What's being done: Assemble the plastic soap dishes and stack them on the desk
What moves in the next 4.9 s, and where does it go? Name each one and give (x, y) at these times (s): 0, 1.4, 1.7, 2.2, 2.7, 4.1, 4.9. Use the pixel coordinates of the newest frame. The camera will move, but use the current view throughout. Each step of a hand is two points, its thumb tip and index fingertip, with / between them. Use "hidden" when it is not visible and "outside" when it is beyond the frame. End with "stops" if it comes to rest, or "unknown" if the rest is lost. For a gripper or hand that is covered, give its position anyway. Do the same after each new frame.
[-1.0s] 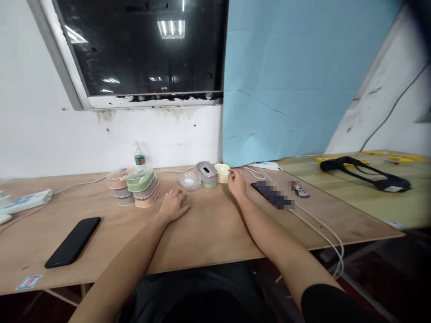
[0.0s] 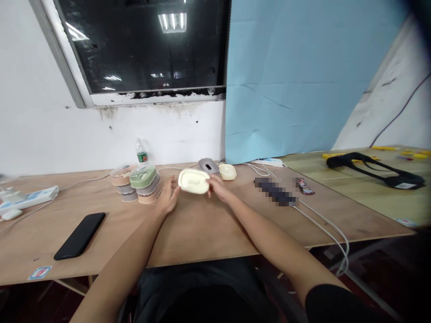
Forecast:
cream soap dish base: (194, 181) (192, 209) (192, 209) (192, 209) (192, 209) hidden hidden
gray slotted soap dish tray: (209, 165) (193, 186) (193, 202) (191, 201) (192, 200) (192, 201) (174, 193)
clear soap dish lid: (191, 176) (191, 176) (191, 176) (192, 176) (194, 177) (191, 194) (172, 186)
left hand: (180, 188)/(175, 176) (181, 188)/(179, 182) (183, 195)/(177, 205) (180, 197)/(174, 206) (179, 190)/(175, 195) (184, 194)/(184, 187) (175, 196)/(177, 187)
right hand: (206, 180)/(207, 183) (205, 179)/(210, 189) (200, 195)/(211, 200) (198, 185)/(196, 179) (201, 183)/(203, 179) (199, 190)/(204, 196) (224, 170)/(220, 172)

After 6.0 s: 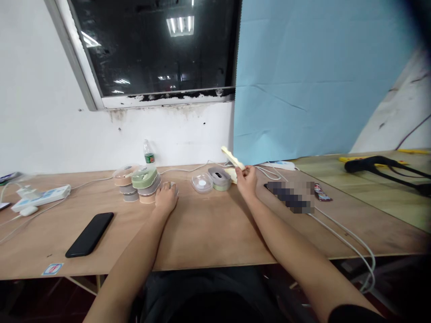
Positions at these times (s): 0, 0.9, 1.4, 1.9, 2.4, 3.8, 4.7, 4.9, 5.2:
gray slotted soap dish tray: (175, 192) (167, 198) stops
cream soap dish base: (233, 159) (204, 209) (205, 207) (204, 207) (204, 208) (203, 215) (203, 215) (203, 215) hidden
gray slotted soap dish tray: (218, 175) (218, 175) (218, 175) (218, 175) (218, 174) (202, 206) (204, 206) stops
clear soap dish lid: (202, 182) (202, 182) (202, 182) (202, 182) (202, 182) (202, 182) (205, 180) (201, 190) (205, 200)
left hand: (178, 196)/(176, 185) (206, 216)/(204, 203) (206, 210)/(205, 201) (204, 220)/(202, 197) (203, 214)/(202, 197) (194, 201)/(192, 197) (192, 193)/(186, 181) (190, 191)/(187, 181) (195, 196)/(195, 193)
right hand: (236, 169)/(241, 169) (211, 193)/(207, 183) (219, 185)/(219, 179) (211, 191)/(208, 181) (218, 187)/(217, 176) (210, 189)/(217, 195) (215, 180)/(217, 184) (209, 183)/(214, 193) (210, 191)/(221, 204)

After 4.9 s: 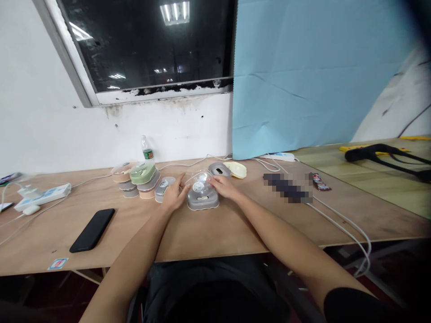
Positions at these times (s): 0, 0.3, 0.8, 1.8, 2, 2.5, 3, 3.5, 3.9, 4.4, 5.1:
gray slotted soap dish tray: (203, 200) (205, 200) (205, 199) (173, 181) (173, 181) (172, 180) (162, 181) stops
clear soap dish lid: (200, 184) (204, 193) (204, 193) (171, 174) (171, 175) (169, 173) (164, 173) (164, 177) stops
cream soap dish base: (236, 169) (236, 169) (236, 169) (236, 169) (236, 169) (235, 166) (237, 164) (198, 180) (205, 198) (204, 199) (205, 206)
gray slotted soap dish tray: (220, 170) (220, 170) (220, 170) (220, 170) (220, 170) (220, 170) (220, 170) (220, 170) (220, 170) (220, 168) (202, 189)
left hand: (189, 186)/(186, 175) (195, 190)/(194, 187) (196, 193)/(196, 184) (178, 185)/(165, 174) (177, 182)/(166, 174) (171, 180)/(170, 175) (184, 184)/(183, 176) (198, 193)/(192, 177) (203, 205)/(199, 195) (201, 201)/(198, 185) (196, 191)/(192, 178)
right hand: (208, 177)/(213, 187) (209, 185)/(221, 197) (209, 189)/(222, 201) (209, 188)/(220, 192) (211, 185)/(221, 189) (239, 176)/(239, 173) (237, 169)/(243, 167) (209, 183)/(215, 188) (214, 184)/(217, 185) (223, 175)/(224, 172) (211, 179)/(216, 186)

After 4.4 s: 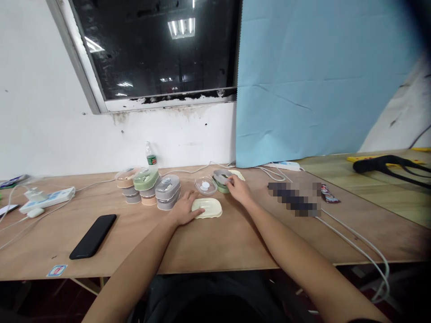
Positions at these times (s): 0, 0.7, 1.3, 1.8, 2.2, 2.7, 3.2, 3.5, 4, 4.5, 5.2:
gray slotted soap dish tray: (224, 176) (205, 197) (209, 206) stops
clear soap dish lid: (205, 186) (205, 186) (205, 186) (205, 186) (205, 186) (205, 186) (205, 186) (205, 186) (211, 183) (205, 186) (207, 200)
left hand: (203, 210)/(201, 193) (199, 199)/(195, 186) (200, 202)/(200, 196) (200, 203)/(198, 195) (200, 204)/(198, 194) (200, 203)/(197, 194) (201, 205)/(197, 195) (202, 207)/(197, 194) (202, 207)/(198, 195) (193, 194)/(186, 180) (196, 197)/(197, 196)
right hand: (226, 183)/(227, 181) (214, 187)/(219, 194) (216, 195)/(225, 203) unknown

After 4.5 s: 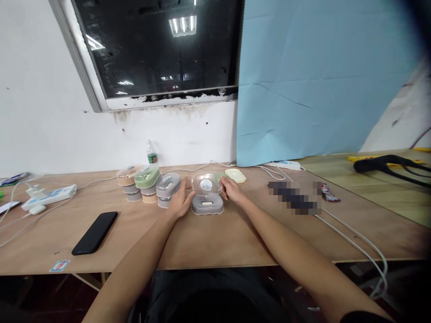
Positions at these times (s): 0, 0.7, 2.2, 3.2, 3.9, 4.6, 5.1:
gray slotted soap dish tray: (207, 205) (208, 204) (167, 179) stops
clear soap dish lid: (206, 184) (208, 198) (165, 173) stops
cream soap dish base: (236, 175) (236, 175) (236, 175) (236, 175) (224, 169) (208, 198) (210, 205)
left hand: (194, 192)/(187, 178) (197, 195)/(198, 194) (175, 183)/(164, 172) (205, 209)/(205, 205) (200, 199)/(196, 184) (192, 192)/(194, 189) (202, 207)/(202, 201)
right hand: (222, 176)/(221, 188) (214, 190)/(223, 201) (213, 194)/(217, 198) (239, 183)/(236, 180) (236, 171)/(237, 170) (216, 198)/(223, 199) (223, 186)/(224, 184)

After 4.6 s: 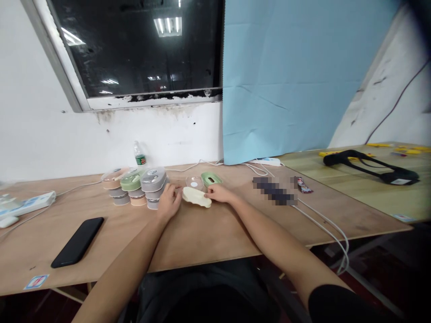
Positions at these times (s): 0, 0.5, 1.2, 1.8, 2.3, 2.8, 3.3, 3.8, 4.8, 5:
cream soap dish base: (197, 196) (198, 203) (199, 203) (199, 207) stops
green slotted soap dish tray: (211, 179) (210, 180) (211, 179) (205, 179) (200, 198) stops
clear soap dish lid: (194, 182) (194, 182) (194, 182) (194, 182) (194, 182) (194, 182) (194, 182) (204, 181) (196, 185) (196, 189)
left hand: (180, 192)/(183, 188) (191, 206)/(191, 200) (193, 206)/(189, 188) (190, 199)/(183, 182) (192, 202)/(190, 191) (191, 200)/(191, 191) (188, 198)/(189, 195) (192, 203)/(188, 192) (187, 194)/(183, 181) (187, 194)/(183, 183)
right hand: (205, 196)/(211, 197) (211, 184)/(212, 182) (215, 186)/(214, 180) (217, 175)/(215, 184) (207, 187)/(211, 196) (206, 193)/(208, 197) (203, 191)/(202, 183) (213, 182)/(213, 188) (207, 178)/(213, 191) (206, 180)/(213, 194)

